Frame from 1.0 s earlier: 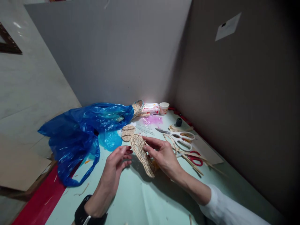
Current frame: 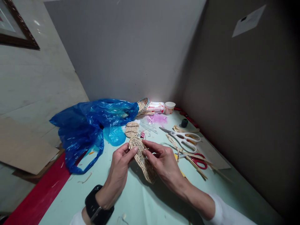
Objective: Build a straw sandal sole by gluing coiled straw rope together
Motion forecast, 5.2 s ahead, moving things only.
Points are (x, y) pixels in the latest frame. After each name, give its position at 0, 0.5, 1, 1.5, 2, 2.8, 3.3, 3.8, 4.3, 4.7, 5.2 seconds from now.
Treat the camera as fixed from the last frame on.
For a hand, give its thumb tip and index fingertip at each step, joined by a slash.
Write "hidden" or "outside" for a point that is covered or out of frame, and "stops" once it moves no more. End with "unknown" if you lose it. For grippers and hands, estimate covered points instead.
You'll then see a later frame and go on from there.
left hand: (140, 146)/(140, 143) (134, 143)/(134, 146) (133, 141)/(133, 144) (136, 144)/(137, 144) (135, 143)/(134, 145) (131, 141)/(134, 142) (133, 144)/(132, 146) (144, 149)/(143, 143) (142, 149)/(141, 142) stops
right hand: (143, 150)/(140, 141) (142, 153)/(138, 144) (142, 153)/(137, 144) (142, 153)/(137, 144) (141, 157)/(135, 148) (143, 154)/(137, 146) (143, 153)/(138, 145) (143, 150)/(138, 143) (146, 149)/(136, 143) (144, 151)/(137, 144) (141, 154)/(136, 144)

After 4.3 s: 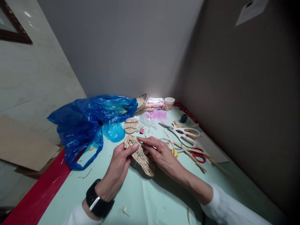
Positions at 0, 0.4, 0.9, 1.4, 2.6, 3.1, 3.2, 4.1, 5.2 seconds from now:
coiled straw rope sandal sole: (140, 156) (139, 156) (137, 154) (146, 143) (146, 144) (141, 150) (140, 151) (139, 150) (141, 149)
left hand: (141, 145)/(140, 137) (141, 143)/(141, 140) (141, 142)/(139, 138) (125, 137)/(121, 138) (124, 136)/(122, 141) (119, 133)/(110, 150) (120, 133)/(117, 145) (134, 141)/(130, 135) (136, 140)/(133, 136)
right hand: (145, 144)/(135, 139) (143, 146)/(136, 139) (140, 149)/(135, 140) (149, 138)/(145, 130) (148, 140)/(144, 131) (144, 146)/(139, 138) (143, 147)/(138, 139) (143, 148)/(136, 139) (145, 146)/(138, 137)

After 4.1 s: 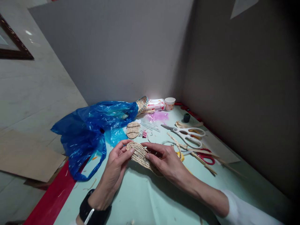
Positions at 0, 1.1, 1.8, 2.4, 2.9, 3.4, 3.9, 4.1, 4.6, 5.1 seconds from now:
coiled straw rope sandal sole: (142, 157) (144, 155) (144, 157) (141, 162) (147, 166) (131, 152) (129, 152) (133, 157) (142, 168) (146, 174)
yellow hot glue gun: (180, 157) (180, 157) (180, 157) (180, 157) (180, 157) (174, 163) (191, 154) (190, 145) (165, 143) (167, 141)
left hand: (137, 148)/(132, 141) (138, 146)/(136, 142) (140, 146)/(135, 137) (139, 150)/(137, 148) (142, 152)/(138, 148) (123, 146)/(122, 139) (122, 141)/(119, 138) (125, 143)/(123, 140) (131, 148)/(130, 145) (134, 152)/(133, 146)
right hand: (146, 154)/(139, 145) (149, 152)/(141, 143) (147, 153)/(141, 144) (145, 159)/(139, 143) (158, 151)/(149, 154) (187, 179)/(201, 183) (195, 173)/(194, 171) (198, 166)/(187, 162) (167, 154)/(166, 161) (168, 153)/(164, 158)

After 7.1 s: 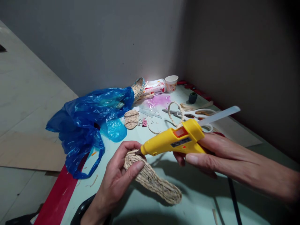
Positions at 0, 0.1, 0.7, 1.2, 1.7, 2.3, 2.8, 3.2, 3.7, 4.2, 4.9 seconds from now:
coiled straw rope sandal sole: (151, 179) (152, 179) (151, 178) (150, 177) (149, 177) (147, 175) (146, 172) (145, 172) (144, 172) (143, 171) (142, 170)
left hand: (144, 157)/(139, 148) (144, 157)/(140, 148) (143, 157)/(138, 147) (143, 157)/(137, 147) (141, 155)/(136, 146) (140, 154)/(136, 145) (138, 152)/(134, 143) (136, 152)/(132, 141) (134, 150)/(131, 141) (133, 150)/(128, 140) (131, 148)/(127, 139)
right hand: (184, 154)/(184, 159) (183, 152)/(182, 161) (183, 153)/(186, 162) (182, 153)/(190, 163) (183, 152)/(196, 165) (181, 154)/(192, 163) (181, 151)/(191, 162) (182, 152)/(183, 159) (181, 153)/(194, 163) (181, 152)/(191, 162) (181, 154)/(193, 164)

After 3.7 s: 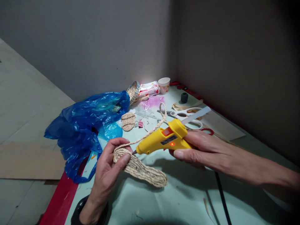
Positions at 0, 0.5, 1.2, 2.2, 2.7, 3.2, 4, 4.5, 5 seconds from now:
coiled straw rope sandal sole: (140, 169) (139, 169) (138, 168) (137, 167) (136, 167) (135, 166) (133, 165) (133, 164) (132, 163)
yellow hot glue gun: (164, 139) (164, 139) (164, 139) (164, 140) (165, 140) (165, 140) (165, 140) (171, 142) (176, 144)
left hand: (130, 150)/(126, 142) (128, 150)/(125, 141) (127, 149)/(123, 141) (126, 148)/(121, 140) (125, 147)/(121, 140) (124, 149)/(120, 140) (122, 148)/(118, 139) (121, 146)/(117, 138) (120, 146)/(116, 138)

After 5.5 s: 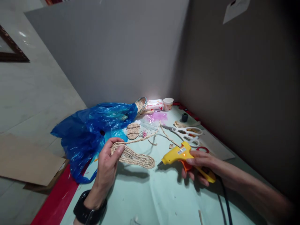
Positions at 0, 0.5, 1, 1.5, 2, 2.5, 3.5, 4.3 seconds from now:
coiled straw rope sandal sole: (133, 157) (133, 158) (137, 163) (135, 162) (134, 160) (138, 161) (143, 170) (143, 159)
left hand: (125, 144)/(122, 141) (124, 145)/(124, 143) (127, 148)/(127, 144) (130, 147)/(129, 145) (130, 147)/(129, 145) (135, 151)/(136, 151) (144, 158)/(144, 162) (132, 148)/(137, 152)
right hand: (184, 161)/(187, 169) (180, 165)/(191, 171) (153, 150)/(139, 142) (150, 162)/(141, 159) (141, 172)/(140, 160) (149, 166)/(143, 158) (158, 174)/(150, 169) (156, 162)/(153, 161)

